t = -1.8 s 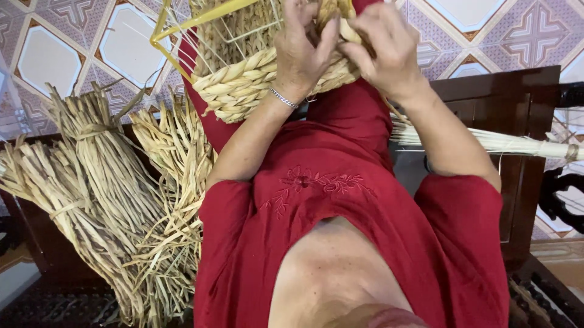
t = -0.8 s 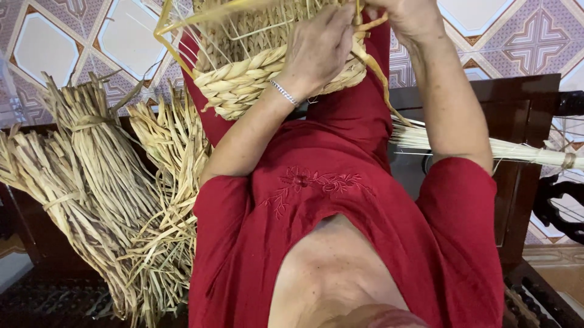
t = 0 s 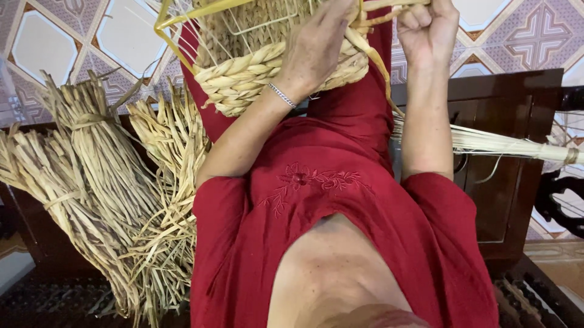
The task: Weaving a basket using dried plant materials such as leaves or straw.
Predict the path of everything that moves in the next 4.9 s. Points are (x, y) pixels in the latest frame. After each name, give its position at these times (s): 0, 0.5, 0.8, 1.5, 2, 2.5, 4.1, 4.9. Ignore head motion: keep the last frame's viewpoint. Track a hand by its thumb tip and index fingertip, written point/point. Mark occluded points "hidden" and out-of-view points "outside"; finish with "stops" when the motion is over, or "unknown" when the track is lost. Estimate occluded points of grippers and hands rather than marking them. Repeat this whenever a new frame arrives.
long dried leaf strand: (394, 3) (366, 147) (218, 97) (284, 131) (303, 143) (304, 141) (307, 135) (292, 120)
short dried leaf strand: (381, 18) (378, 19) (286, 39) (319, 69) (342, 89) (334, 90) (244, 67) (262, 48)
golden dried leaf strand: (383, 75) (376, 61) (372, 54) outside hidden hidden hidden hidden
left hand: (342, 24)/outside (355, 36)/(356, 4) (328, 26)/(337, 13) (340, 51)/(346, 36) (336, 57)/(347, 30) outside (246, 108)/(255, 111) (334, 40)/(331, 37)
right hand: outside (344, 59)/(352, 31) (348, 77)/(359, 84) outside outside outside/(347, 12) outside (348, 14)/(337, 14)

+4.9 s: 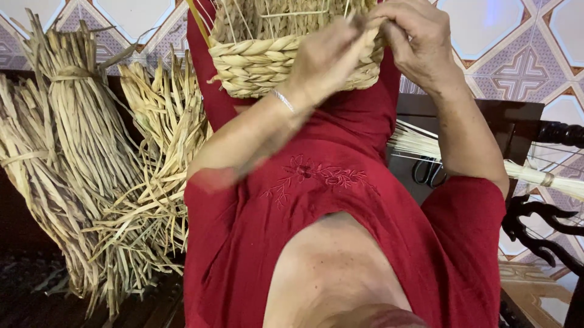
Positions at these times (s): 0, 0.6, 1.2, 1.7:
long dried leaf strand: (306, 114) (285, 67) (286, 59) hidden
short dried leaf strand: (293, 34) (312, 22) hidden hidden
golden dried leaf strand: hidden hidden (327, 85) (269, 37)
left hand: (365, 42)/(363, 38) (345, 77)/(350, 47) (308, 50)/(310, 44) (305, 34)/(310, 14)
right hand: (386, 19)/(378, 16) (372, 24)/(366, 21) (376, 16)/(383, 8) (360, 38)/(356, 25)

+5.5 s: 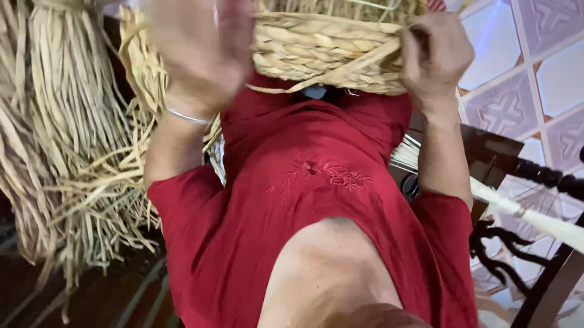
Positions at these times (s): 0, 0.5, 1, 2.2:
woven basket on wire frame: (319, 44) (342, 37) (340, 44) (341, 49)
long dried leaf strand: (319, 20) (276, 19) (276, 28) (300, 15)
golden dried leaf strand: (328, 73) (389, 56) (366, 66) (324, 86)
right hand: (417, 35)/(419, 28) (413, 52)/(418, 48) (414, 30)/(427, 14) (406, 39)/(405, 31)

